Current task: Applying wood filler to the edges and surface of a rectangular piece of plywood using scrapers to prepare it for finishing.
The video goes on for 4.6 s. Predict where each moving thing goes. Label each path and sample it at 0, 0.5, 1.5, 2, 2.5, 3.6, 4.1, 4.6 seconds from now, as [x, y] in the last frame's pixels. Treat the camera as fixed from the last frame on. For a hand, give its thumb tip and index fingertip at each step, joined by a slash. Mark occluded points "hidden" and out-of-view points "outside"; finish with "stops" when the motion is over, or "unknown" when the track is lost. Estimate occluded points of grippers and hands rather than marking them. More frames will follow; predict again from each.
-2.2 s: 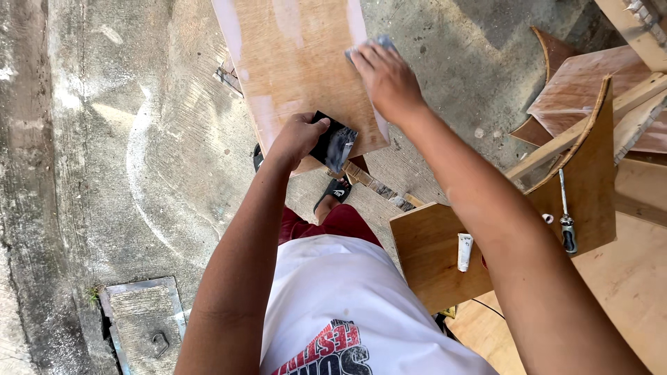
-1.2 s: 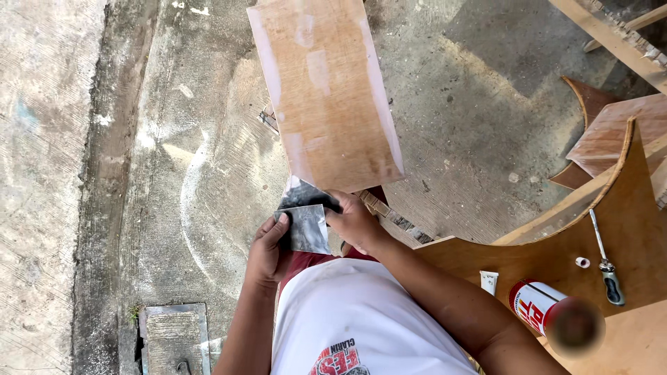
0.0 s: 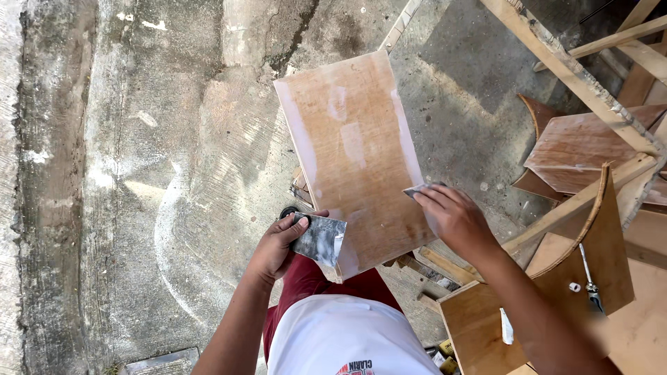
wide black scraper blade: [319, 239] [341, 198] [387, 152] [374, 142] [378, 159] stops
black scraper blade: [425, 192] [416, 174] [432, 131] [426, 80] [390, 39] [396, 35] [396, 51] [416, 81]
left hand: [314, 216]/[323, 211] [326, 188]/[332, 191] [373, 137]/[381, 143] [361, 136]/[369, 146] [369, 150]/[365, 165] [367, 148]/[365, 162] [364, 149]/[365, 160] [363, 147]/[363, 157]
right hand: [437, 208]/[415, 197] [428, 178]/[430, 157] [456, 145]/[426, 137] [444, 73]/[417, 74] [419, 40]/[384, 40] [416, 45]/[384, 41] [396, 77]/[380, 64] [431, 93]/[403, 84]

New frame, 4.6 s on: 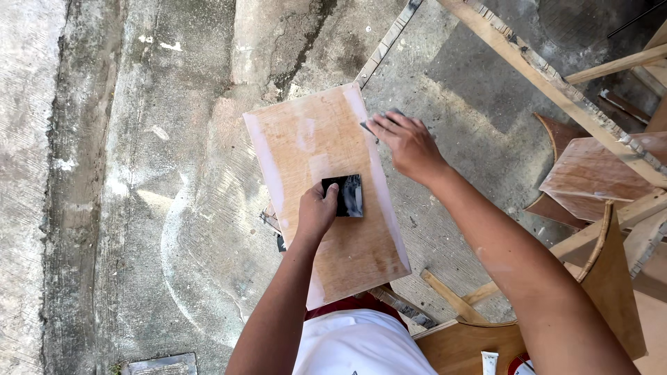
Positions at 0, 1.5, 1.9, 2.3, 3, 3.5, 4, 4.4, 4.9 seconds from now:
black scraper blade: [381, 123] [392, 153] [400, 161] [355, 86] [388, 142] [354, 105] [354, 81] [383, 151] [356, 94]
right hand: [397, 136]/[370, 125] [402, 173]/[382, 153] [415, 187]/[395, 153] [382, 106]/[346, 83] [412, 167]/[388, 137] [373, 139]/[358, 102] [377, 104]/[352, 79] [393, 174]/[370, 152] [369, 132]/[359, 93]

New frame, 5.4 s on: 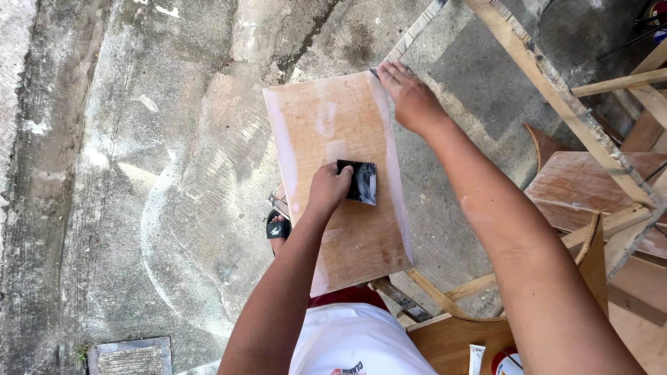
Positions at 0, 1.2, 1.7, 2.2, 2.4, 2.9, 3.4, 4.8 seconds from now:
wide black scraper blade: [357, 181] [359, 189] [363, 233] [365, 232] [360, 234] [315, 288] [265, 296] [327, 113]
black scraper blade: [384, 73] [439, 197] [422, 167] [462, 214] [410, 235] [372, 272] [288, 289] [350, 103]
rectangular plywood panel with pink filler patches: [339, 179] [339, 179] [339, 179] [339, 179] [339, 179] [339, 179] [339, 179] [360, 205]
left hand: [350, 169]/[350, 176] [354, 176]/[353, 181] [362, 221]/[360, 221] [359, 222]/[360, 223] [349, 229]/[352, 229] [299, 282]/[306, 276] [253, 289]/[262, 287] [333, 99]/[328, 102]
right hand: [405, 97]/[380, 71] [456, 226]/[439, 195] [430, 181]/[415, 159] [468, 233]/[461, 205] [427, 260]/[411, 246] [387, 287]/[383, 263] [363, 308]/[364, 298] [401, 292]/[403, 280]

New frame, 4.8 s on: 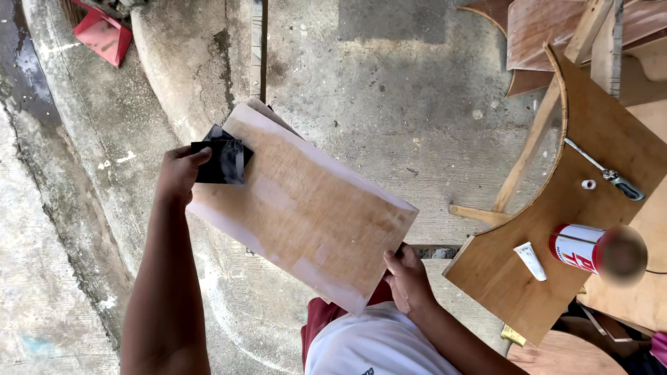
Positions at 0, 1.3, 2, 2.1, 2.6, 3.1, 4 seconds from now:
wide black scraper blade: [218, 162] [265, 229] [299, 329] [293, 332] [279, 372] outside outside
black scraper blade: [229, 141] [264, 201] [302, 281] [312, 278] outside [325, 349] [354, 336]
rectangular plywood panel with pink filler patches: [302, 208] outside [311, 88] stops
left hand: [211, 150]/[212, 154] [248, 228]/[253, 223] [291, 314]/[295, 314] [278, 324]/[284, 322] [282, 370]/[282, 362] outside outside
right hand: [385, 252]/[385, 240] [339, 37]/[334, 39] [309, 281]/[304, 276] [322, 282]/[319, 277] outside [354, 353]/[315, 357] [357, 330]/[355, 324]

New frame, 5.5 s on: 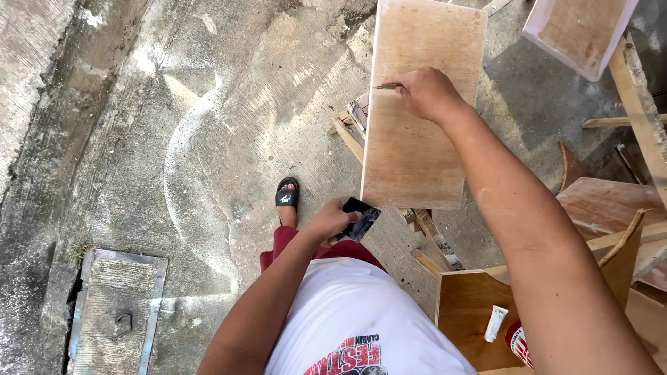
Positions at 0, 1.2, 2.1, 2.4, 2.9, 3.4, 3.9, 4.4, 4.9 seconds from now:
wide black scraper blade: [359, 219] [374, 218] stops
black scraper blade: [390, 86] [386, 133] [392, 101] [390, 100] [391, 79] [392, 110] [395, 144] [381, 106] [392, 121]
left hand: [359, 216]/[361, 214] [377, 215]/[379, 212] [373, 217]/[373, 216] [372, 217]/[374, 215] [371, 216]/[373, 215] [375, 216]/[376, 214] stops
right hand: [403, 88]/[383, 85] [401, 141]/[374, 133] [392, 110]/[375, 102] [384, 118]/[370, 111] [410, 85]/[379, 70] [399, 121]/[373, 104] [401, 156]/[379, 150] [398, 110]/[370, 101] [411, 127]/[378, 114]

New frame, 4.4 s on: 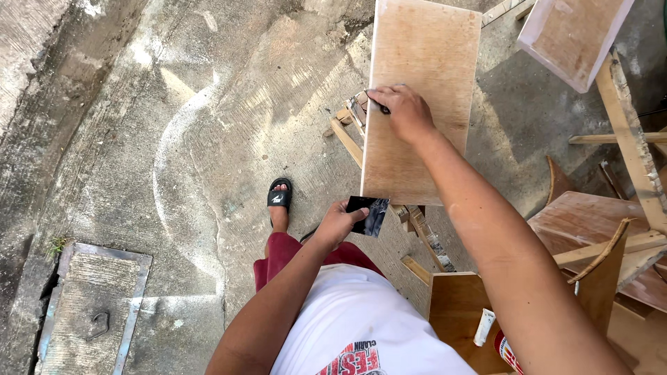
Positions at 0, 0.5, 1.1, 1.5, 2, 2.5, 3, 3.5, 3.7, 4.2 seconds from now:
wide black scraper blade: [367, 217] [367, 217] [365, 218] [367, 216] [370, 216] [340, 211] [367, 208] [395, 223] [398, 233] [388, 187]
black scraper blade: [380, 102] [392, 115] [392, 86] [392, 66] [387, 141] [397, 173] [409, 216] [449, 210] [431, 222] [475, 192]
left hand: [370, 211]/[371, 210] [372, 213]/[372, 211] [366, 213]/[368, 214] [368, 211]/[369, 211] [374, 212]/[374, 211] [339, 206]/[337, 202] [364, 202]/[361, 196] [402, 214]/[397, 210] [406, 223]/[403, 218] [394, 181]/[387, 178]
right hand: [398, 106]/[370, 96] [410, 122]/[378, 107] [361, 88]/[373, 94] [423, 79]/[386, 64] [393, 154]/[374, 139] [409, 226]/[393, 206] [407, 231]/[395, 215] [449, 209]/[456, 183] [434, 222]/[434, 205] [480, 190]/[486, 177]

